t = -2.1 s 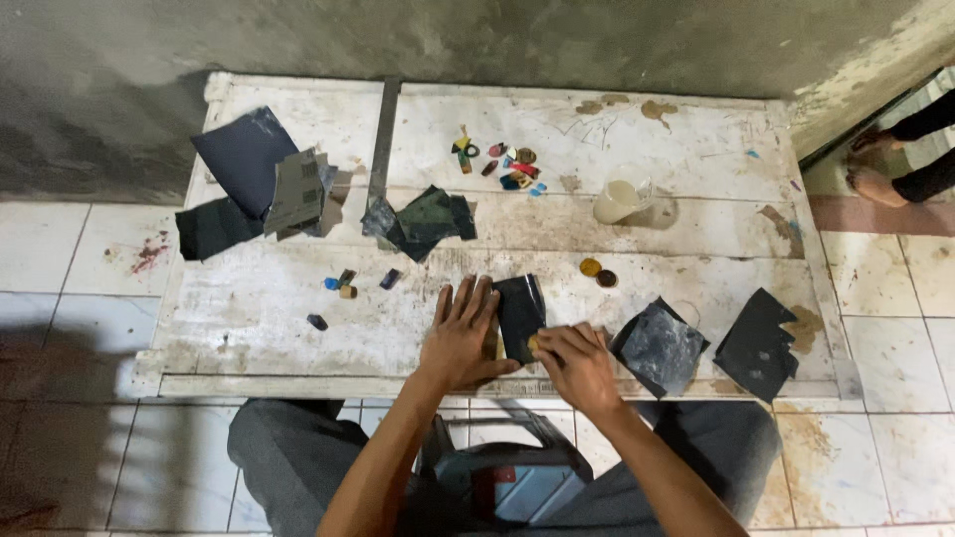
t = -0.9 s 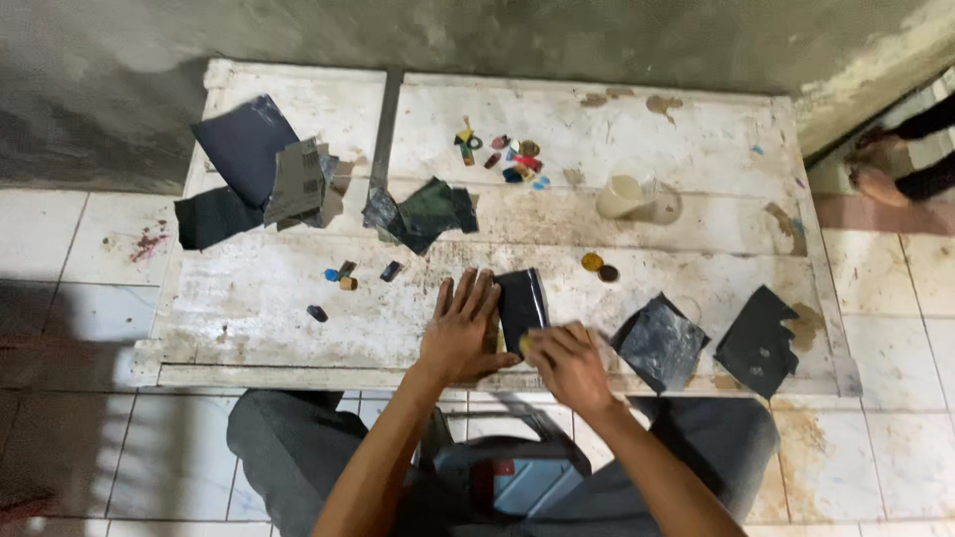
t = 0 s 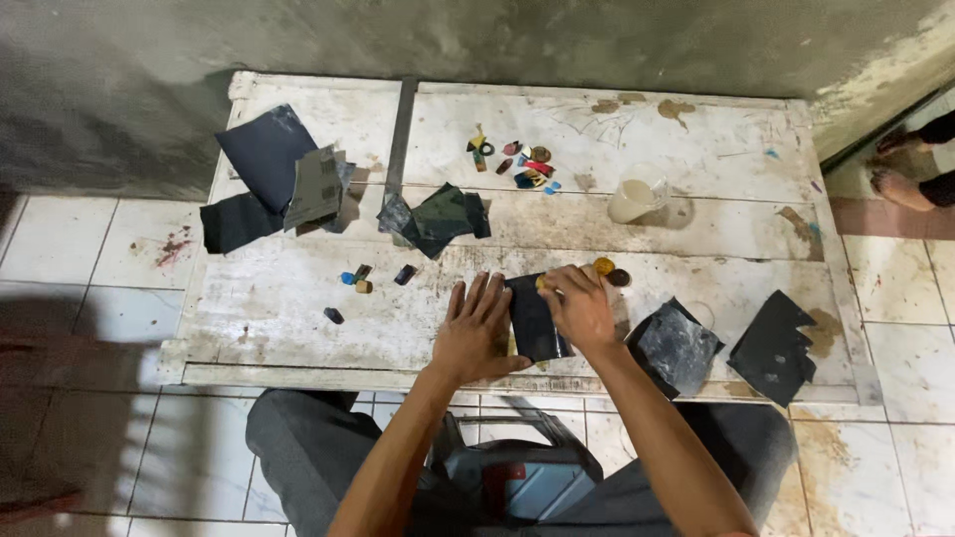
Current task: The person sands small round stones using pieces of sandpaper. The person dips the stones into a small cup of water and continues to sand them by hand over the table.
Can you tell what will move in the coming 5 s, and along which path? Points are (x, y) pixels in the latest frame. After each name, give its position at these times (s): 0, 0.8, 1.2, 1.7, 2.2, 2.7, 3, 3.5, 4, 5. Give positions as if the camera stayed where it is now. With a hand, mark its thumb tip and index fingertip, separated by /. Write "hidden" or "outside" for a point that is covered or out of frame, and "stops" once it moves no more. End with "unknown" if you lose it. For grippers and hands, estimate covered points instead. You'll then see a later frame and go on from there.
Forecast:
small round amber stone: (543, 282) (541, 329) (538, 284) (533, 307) (536, 345) (540, 352) (542, 350) (576, 339) (566, 342) (552, 331)
right hand: (541, 287)/(546, 287) (540, 334)/(544, 332) (534, 291)/(540, 288) (532, 314)/(536, 311) (537, 354)/(542, 351) (540, 357)/(541, 354) (539, 358)/(540, 347) (596, 344)/(576, 320) (564, 356)/(562, 318) (552, 340)/(548, 318)

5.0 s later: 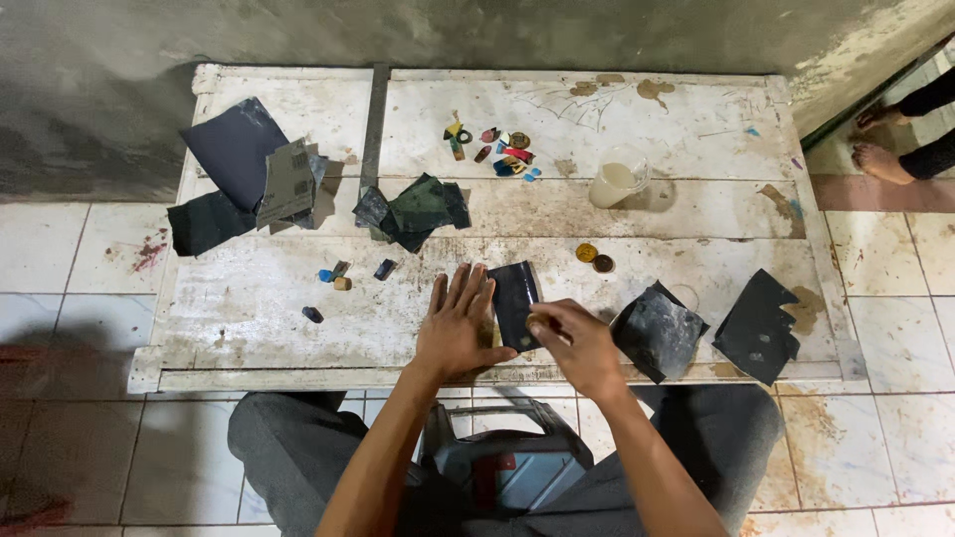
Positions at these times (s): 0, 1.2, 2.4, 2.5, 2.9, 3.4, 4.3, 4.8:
small round amber stone: (537, 321) (647, 133) (610, 202) (575, 248) (519, 310) (523, 337) (519, 286) (522, 301)
right hand: (537, 330)/(532, 307) (656, 140)/(645, 116) (622, 205)/(623, 177) (584, 258)/(577, 230) (543, 301)/(536, 283) (523, 344)/(523, 346) (512, 290)/(514, 289) (521, 312)/(520, 310)

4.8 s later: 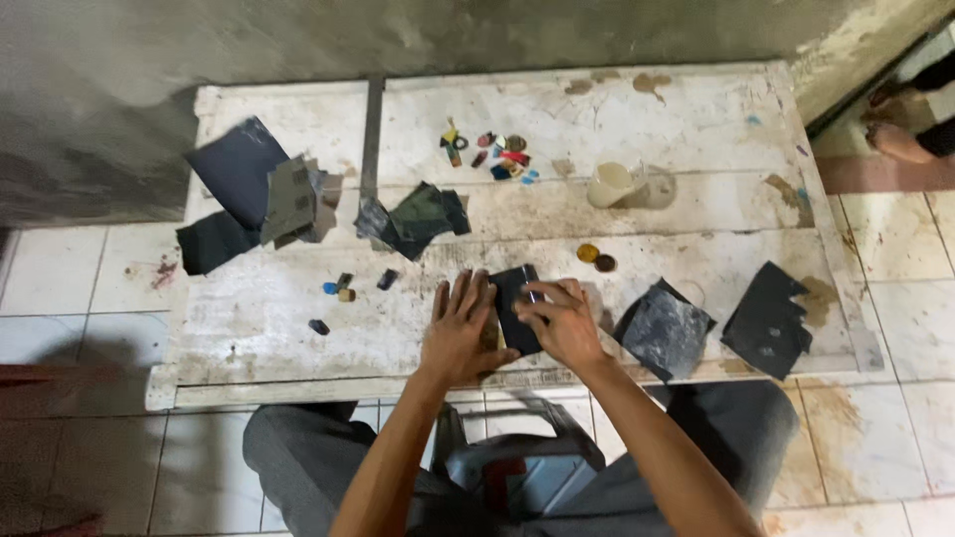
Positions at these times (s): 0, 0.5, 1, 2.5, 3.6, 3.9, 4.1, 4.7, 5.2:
small round amber stone: (522, 304) (529, 333) (527, 333) (508, 292) (526, 323) (527, 305) (536, 338) stops
right hand: (522, 315)/(520, 313) (532, 334)/(529, 337) (525, 341)/(524, 337) (507, 300)/(505, 298) (526, 325)/(531, 329) (523, 312)/(525, 308) (538, 344)/(540, 347) (540, 344)/(544, 348) (535, 349)/(534, 351)

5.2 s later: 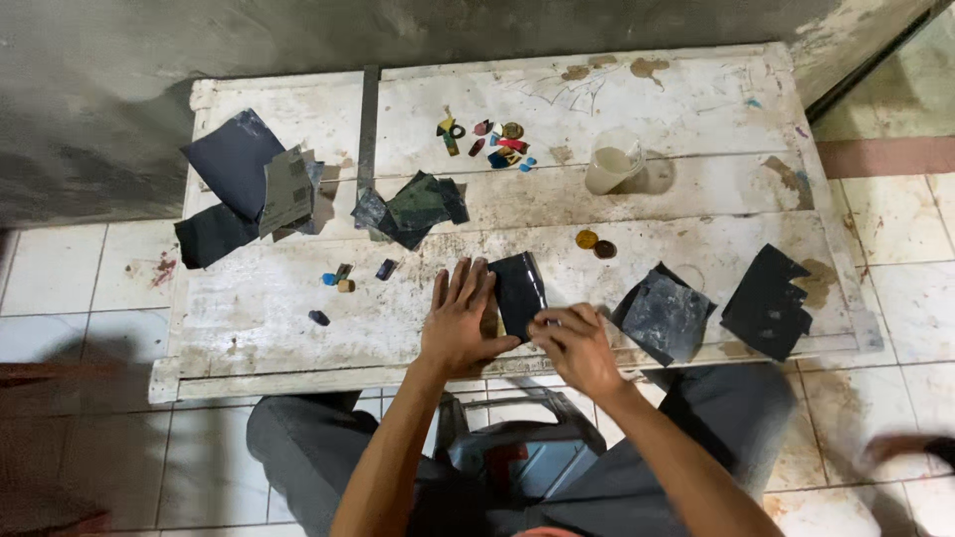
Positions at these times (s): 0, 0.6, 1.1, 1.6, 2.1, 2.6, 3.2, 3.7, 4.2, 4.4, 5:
small round amber stone: (534, 328) (533, 312) (524, 276) (518, 270) (523, 300) (527, 322) (531, 324) (540, 326) (531, 277) (540, 325) (537, 313)
right hand: (534, 336)/(534, 338) (529, 324)/(537, 323) (520, 283)/(525, 285) (515, 276)/(516, 274) (522, 305)/(523, 308) (527, 332)/(530, 333) (537, 330)/(535, 334) (540, 332)/(541, 337) (528, 283)/(525, 283) (542, 334)/(540, 336) (536, 323)/(539, 326)

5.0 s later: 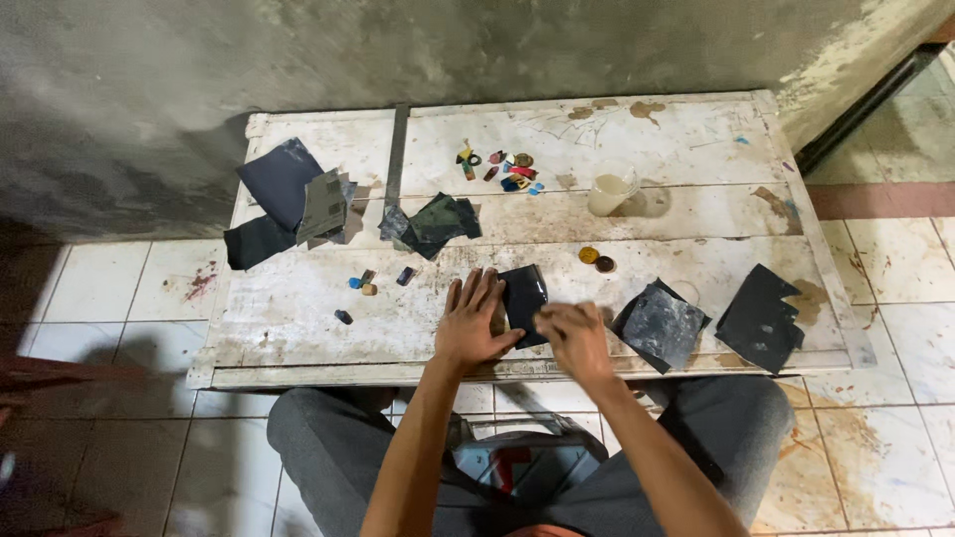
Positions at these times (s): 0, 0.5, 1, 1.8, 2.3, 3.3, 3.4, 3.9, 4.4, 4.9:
small round amber stone: (540, 319) (530, 276) (528, 292) (525, 275) (526, 287) (535, 324) (533, 324) (538, 320) (531, 282) (533, 284)
right hand: (539, 328)/(542, 331) (526, 280)/(526, 279) (528, 298)/(528, 300) (524, 278)/(522, 280) (525, 291)/(525, 296) (535, 331)/(538, 335) (533, 329)/(535, 332) (536, 325)/(536, 332) (529, 287)/(530, 289) (530, 290)/(532, 291)

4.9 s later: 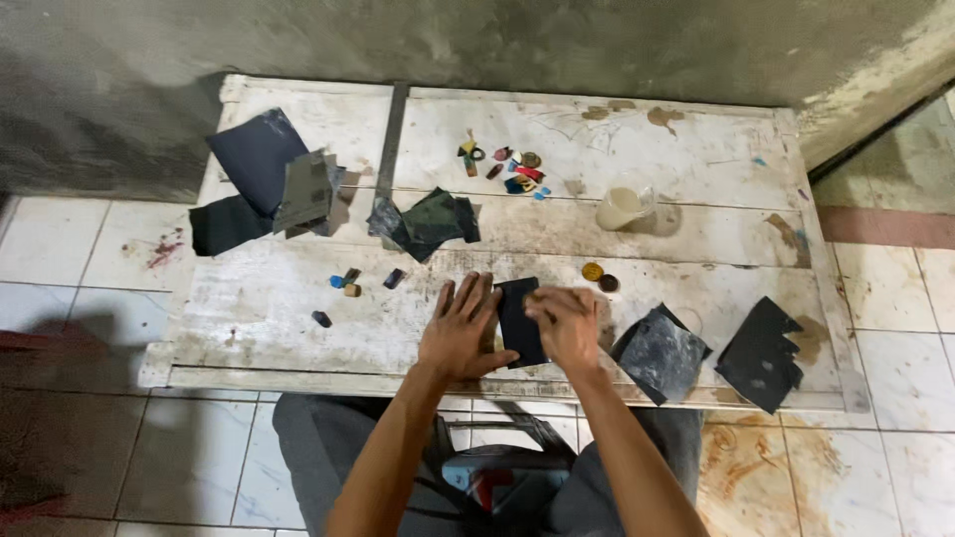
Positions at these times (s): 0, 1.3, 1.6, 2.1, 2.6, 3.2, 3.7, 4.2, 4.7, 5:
small round amber stone: (531, 303) (527, 306) (532, 350) (529, 309) (525, 294) (526, 312) (527, 335) (531, 356) (528, 338) (527, 316)
right hand: (528, 309)/(530, 310) (524, 306)/(525, 310) (533, 357)/(529, 361) (526, 313)/(528, 317) (521, 300)/(522, 301) (529, 316)/(527, 320) (525, 340)/(527, 343) (531, 358)/(531, 369) (526, 346)/(526, 349) (528, 319)/(526, 325)

